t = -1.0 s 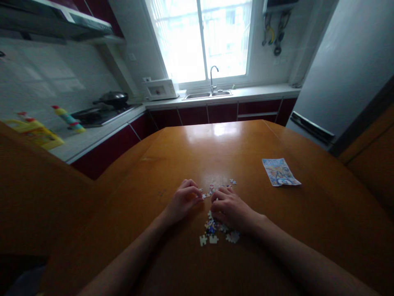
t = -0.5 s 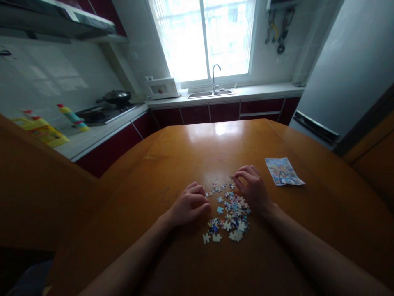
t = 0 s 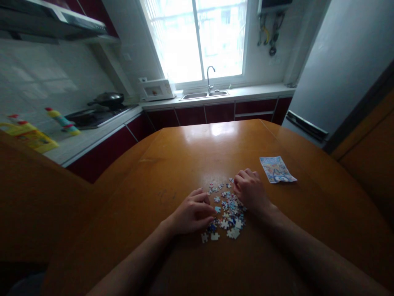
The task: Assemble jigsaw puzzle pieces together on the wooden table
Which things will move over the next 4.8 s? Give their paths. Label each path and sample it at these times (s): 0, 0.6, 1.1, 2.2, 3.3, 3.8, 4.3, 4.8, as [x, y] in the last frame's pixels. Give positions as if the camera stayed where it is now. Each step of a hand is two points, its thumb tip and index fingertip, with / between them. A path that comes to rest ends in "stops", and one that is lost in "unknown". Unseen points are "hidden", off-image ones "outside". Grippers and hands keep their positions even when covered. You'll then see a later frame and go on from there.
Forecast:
pile of jigsaw puzzle pieces: [225, 210] [222, 210] [219, 204] [219, 208] [223, 206] [223, 206] [225, 207] [224, 210]
left hand: [214, 219]/[215, 216] [211, 215]/[209, 214] [205, 217]/[206, 215] [205, 238]/[201, 237] [220, 269]/[226, 259] [217, 247]/[228, 233] [222, 271]/[235, 253] [215, 245]/[225, 239]
right hand: [235, 184]/[236, 185] [234, 202]/[232, 208] [219, 228]/[215, 232] [229, 231]/[227, 228] [235, 240]/[237, 245] [235, 239]/[238, 249] [244, 241]/[249, 242] [241, 221]/[242, 228]

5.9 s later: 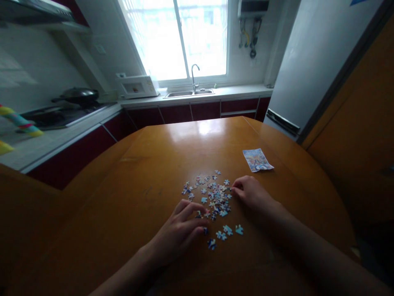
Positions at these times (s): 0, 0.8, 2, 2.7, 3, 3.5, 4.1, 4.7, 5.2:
right hand: [232, 189]/[232, 193] [237, 181]/[234, 182] [226, 184]/[219, 184] [221, 186]/[219, 187] [235, 175]/[234, 177] [223, 187]/[222, 187] [225, 184]/[225, 185] [238, 209]/[236, 212] [239, 201]/[238, 203]

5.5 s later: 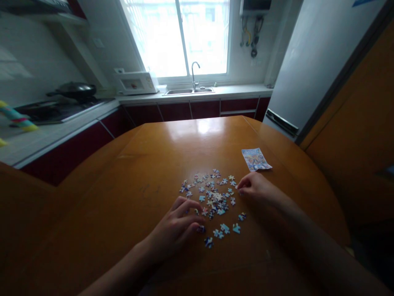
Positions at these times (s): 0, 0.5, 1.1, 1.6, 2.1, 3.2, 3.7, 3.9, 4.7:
right hand: [239, 193]/[236, 194] [220, 196]/[220, 194] [236, 182]/[236, 186] [243, 194]/[242, 196] [234, 200]/[229, 204] [248, 203]/[247, 204] [221, 196]/[217, 197] [218, 194]/[211, 195] [219, 190]/[218, 193]

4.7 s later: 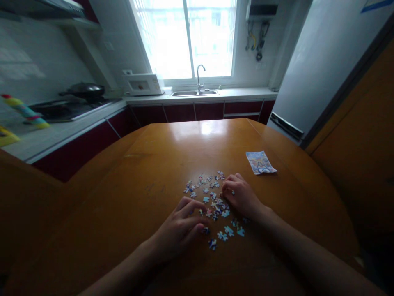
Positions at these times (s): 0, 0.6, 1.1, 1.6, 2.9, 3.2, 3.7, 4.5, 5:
left hand: [201, 226]/[210, 226] [201, 226]/[209, 226] [202, 227]/[210, 225] [203, 227]/[210, 226] [203, 227]/[211, 225] [202, 226]/[210, 226] [199, 221]/[209, 220] [200, 220]/[210, 213] [206, 233]/[214, 222]
right hand: [224, 192]/[223, 195] [222, 198]/[208, 193] [220, 195]/[212, 196] [219, 195]/[209, 193] [226, 189]/[218, 187] [222, 202]/[222, 204] [227, 202]/[223, 207] [229, 206]/[220, 214] [232, 204]/[224, 212]

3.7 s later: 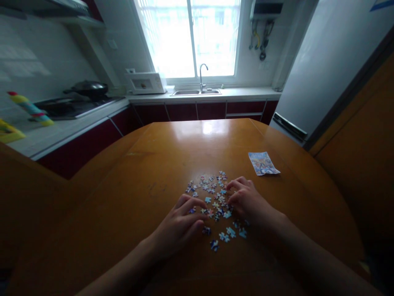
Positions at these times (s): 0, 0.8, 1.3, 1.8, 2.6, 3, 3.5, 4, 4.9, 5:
pile of jigsaw puzzle pieces: [217, 202] [215, 202] [217, 200] [224, 202] [222, 205] [221, 205] [215, 206] [221, 213] [223, 246] [224, 246]
left hand: [200, 221]/[210, 220] [202, 220]/[211, 213] [208, 233]/[216, 223] [206, 226]/[216, 213] [191, 196]/[198, 181] [197, 193]/[202, 179] [209, 201]/[212, 181] [214, 194]/[218, 175] [212, 233]/[216, 200] [212, 231]/[219, 203]
right hand: [229, 202]/[225, 208] [230, 207]/[222, 214] [234, 204]/[226, 213] [248, 184]/[239, 187] [249, 186]/[238, 180] [246, 186]/[240, 176] [216, 201]/[224, 180] [219, 182]/[213, 169] [239, 237]/[229, 204] [239, 235]/[229, 203]

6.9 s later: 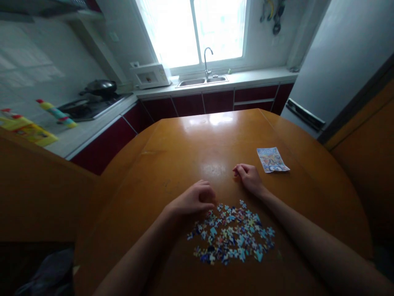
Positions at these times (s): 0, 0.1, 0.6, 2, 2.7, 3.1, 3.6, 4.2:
left hand: [216, 205]/[214, 198] [216, 218]/[215, 207] [219, 202]/[215, 201] [196, 173]/[198, 173] [198, 174]/[200, 174] stops
right hand: [237, 165]/[234, 172] [236, 165]/[233, 173] [236, 166]/[233, 174] [236, 166]/[233, 174] [236, 166]/[234, 173] [236, 166]/[234, 174] [233, 172]/[230, 175] [215, 233]/[211, 232]

